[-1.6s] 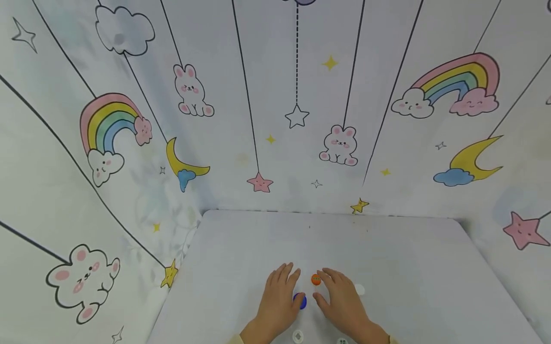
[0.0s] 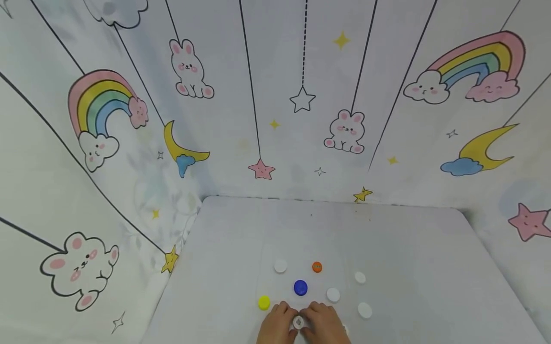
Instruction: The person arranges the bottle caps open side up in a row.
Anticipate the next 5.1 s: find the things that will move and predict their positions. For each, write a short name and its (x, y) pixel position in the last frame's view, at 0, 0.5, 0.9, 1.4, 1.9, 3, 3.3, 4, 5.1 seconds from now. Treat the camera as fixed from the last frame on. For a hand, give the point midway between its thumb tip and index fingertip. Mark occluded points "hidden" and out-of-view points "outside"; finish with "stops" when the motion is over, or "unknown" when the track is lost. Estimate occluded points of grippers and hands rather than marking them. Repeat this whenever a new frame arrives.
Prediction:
white bottle cap with dark logo: (299, 322) (298, 321) (300, 316) (301, 305) (301, 304) (301, 312) (302, 314) (299, 316) hidden
left hand: (299, 326) (300, 326) (301, 321) (302, 309) (304, 306) (302, 314) (301, 317) (299, 322) (313, 314)
right hand: (302, 326) (301, 327) (302, 321) (304, 311) (305, 308) (303, 315) (303, 316) (299, 321) (324, 311)

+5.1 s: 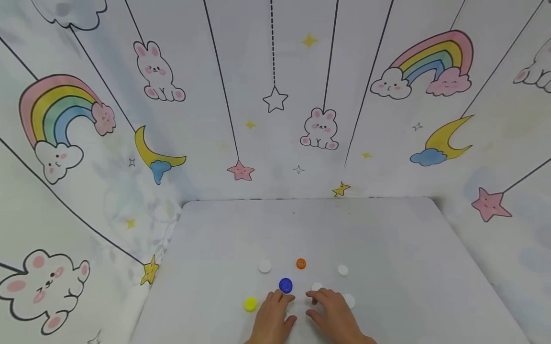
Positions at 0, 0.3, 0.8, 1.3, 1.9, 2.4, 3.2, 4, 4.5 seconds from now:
white bottle cap with green print: (330, 322) (330, 322) (330, 322) (330, 321) (329, 320) (330, 317) (334, 307) stops
left hand: (297, 310) (309, 313) (326, 320) (331, 324) (331, 322) (331, 318) (335, 307) stops
right hand: (308, 306) (323, 310) (336, 319) (333, 324) (332, 324) (332, 320) (337, 310) stops

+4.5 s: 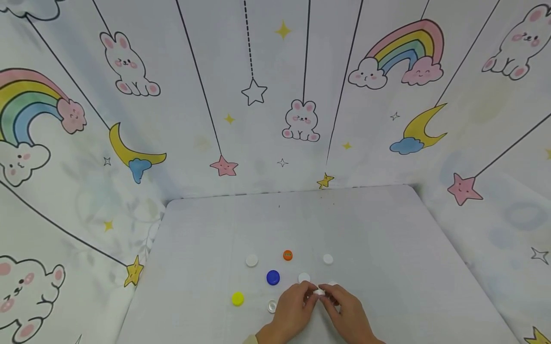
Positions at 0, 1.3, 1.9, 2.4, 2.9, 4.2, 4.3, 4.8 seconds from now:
white bottle cap with green print: (319, 292) (319, 299) (318, 305) (317, 310) (316, 313) stops
left hand: (320, 294) (319, 300) (317, 306) (317, 312) (317, 316) (319, 305) (319, 301) (321, 288)
right hand: (322, 295) (321, 301) (320, 307) (319, 314) (317, 316) (327, 310) (329, 308) (334, 302)

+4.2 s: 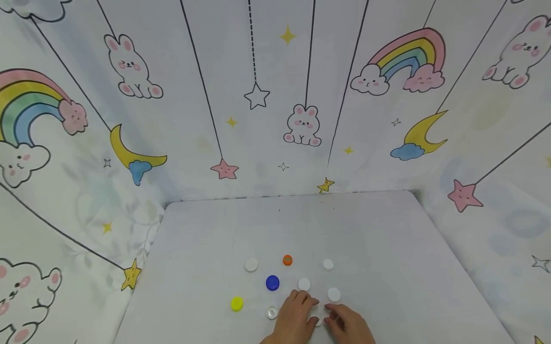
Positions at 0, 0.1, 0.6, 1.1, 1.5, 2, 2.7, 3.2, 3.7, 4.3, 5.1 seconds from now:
plain white bottle cap: (334, 294) (334, 294) (334, 294) (334, 294) (334, 294) (334, 293) (335, 294) (334, 293) (335, 291) (335, 288) (336, 283)
left hand: (320, 311) (320, 307) (321, 293) (330, 291) (331, 291) (332, 294) (332, 295) (332, 294) (333, 293) (334, 290) (335, 285)
right hand: (327, 316) (329, 314) (334, 308) (338, 300) (341, 298) (339, 298) (338, 298) (338, 297) (339, 295) (339, 292) (340, 287)

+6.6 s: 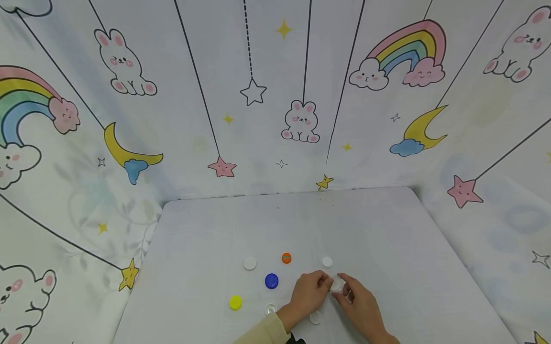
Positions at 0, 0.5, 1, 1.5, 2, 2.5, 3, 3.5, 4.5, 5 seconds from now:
left hand: (334, 282) (336, 281) (335, 284) (335, 288) (334, 292) (333, 293) (332, 294) (331, 288) (305, 278) (304, 281)
right hand: (339, 287) (340, 288) (340, 288) (341, 290) (340, 293) (338, 294) (337, 295) (338, 291) (320, 283) (312, 282)

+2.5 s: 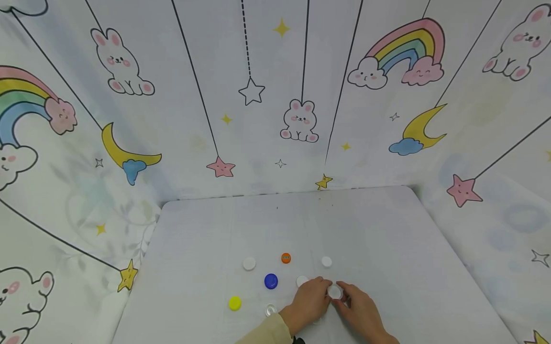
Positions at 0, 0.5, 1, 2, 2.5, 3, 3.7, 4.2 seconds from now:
left hand: (332, 292) (332, 294) (331, 288) (304, 277) (304, 280) stops
right hand: (338, 294) (337, 294) (338, 290) (320, 283) (312, 282) stops

